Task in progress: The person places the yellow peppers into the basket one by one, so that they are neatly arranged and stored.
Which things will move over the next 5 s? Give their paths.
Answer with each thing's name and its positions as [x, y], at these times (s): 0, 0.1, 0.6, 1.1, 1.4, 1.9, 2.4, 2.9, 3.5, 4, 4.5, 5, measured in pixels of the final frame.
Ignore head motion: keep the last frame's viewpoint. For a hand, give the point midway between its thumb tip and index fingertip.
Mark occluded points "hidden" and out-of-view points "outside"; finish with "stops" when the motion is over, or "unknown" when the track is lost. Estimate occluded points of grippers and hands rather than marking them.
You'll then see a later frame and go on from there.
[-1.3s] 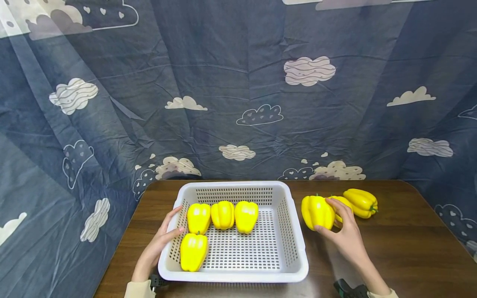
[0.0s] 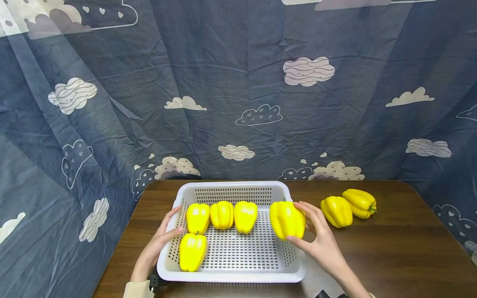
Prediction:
yellow bell pepper: [287, 221] [283, 223] [265, 231] [255, 236] [248, 239] [239, 244] [225, 247] [221, 248] [220, 252] stops
right hand: [296, 219] [291, 221] [273, 228] [262, 233] [257, 238] [246, 242] [233, 244] [226, 245] [233, 242] [258, 229] [284, 219] [310, 212]

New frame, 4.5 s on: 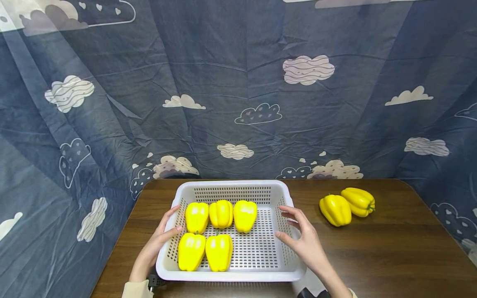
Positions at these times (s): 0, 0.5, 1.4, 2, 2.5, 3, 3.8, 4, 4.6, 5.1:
yellow bell pepper: [335, 210] [335, 210] [335, 210] [335, 209] [335, 210] [334, 209] [334, 213] [333, 212] [324, 212] [312, 215]
right hand: [284, 218] [310, 211] [336, 208] [340, 207] [342, 211] [342, 209] [344, 212] [343, 211] [337, 213] [327, 216]

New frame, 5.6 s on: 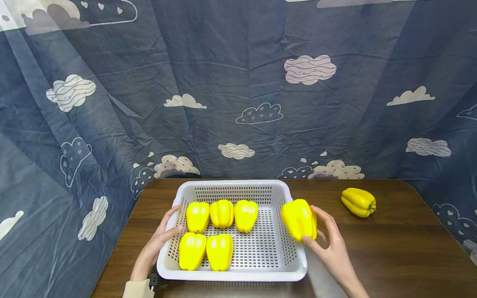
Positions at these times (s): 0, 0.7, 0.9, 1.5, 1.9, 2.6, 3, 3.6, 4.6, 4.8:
yellow bell pepper: [299, 220] [277, 229] [270, 232] [258, 240] [254, 244] [248, 247] [244, 253] stops
right hand: [312, 219] [288, 228] [280, 232] [266, 237] [261, 242] [258, 246] [256, 250] [254, 254] [250, 259] [251, 257]

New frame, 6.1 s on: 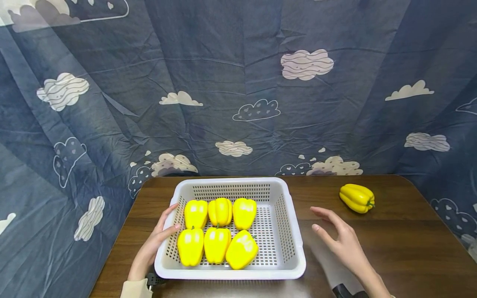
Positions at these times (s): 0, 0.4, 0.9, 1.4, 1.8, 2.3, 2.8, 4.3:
yellow bell pepper: [357, 198] [357, 198] [357, 198] [355, 198] [355, 198] [352, 198] [340, 201] [332, 201]
right hand: [317, 215] [334, 210] [355, 201] [360, 198] [360, 196] [360, 198] [348, 198] [338, 201]

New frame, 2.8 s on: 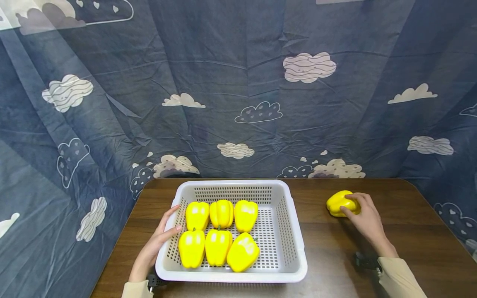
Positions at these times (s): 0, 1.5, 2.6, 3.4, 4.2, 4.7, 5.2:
yellow bell pepper: [342, 204] [334, 204] [317, 202] [282, 219] [272, 228] [271, 231] [269, 240]
right hand: [350, 201] [340, 204] [324, 204] [287, 220] [278, 229] [276, 231] unknown

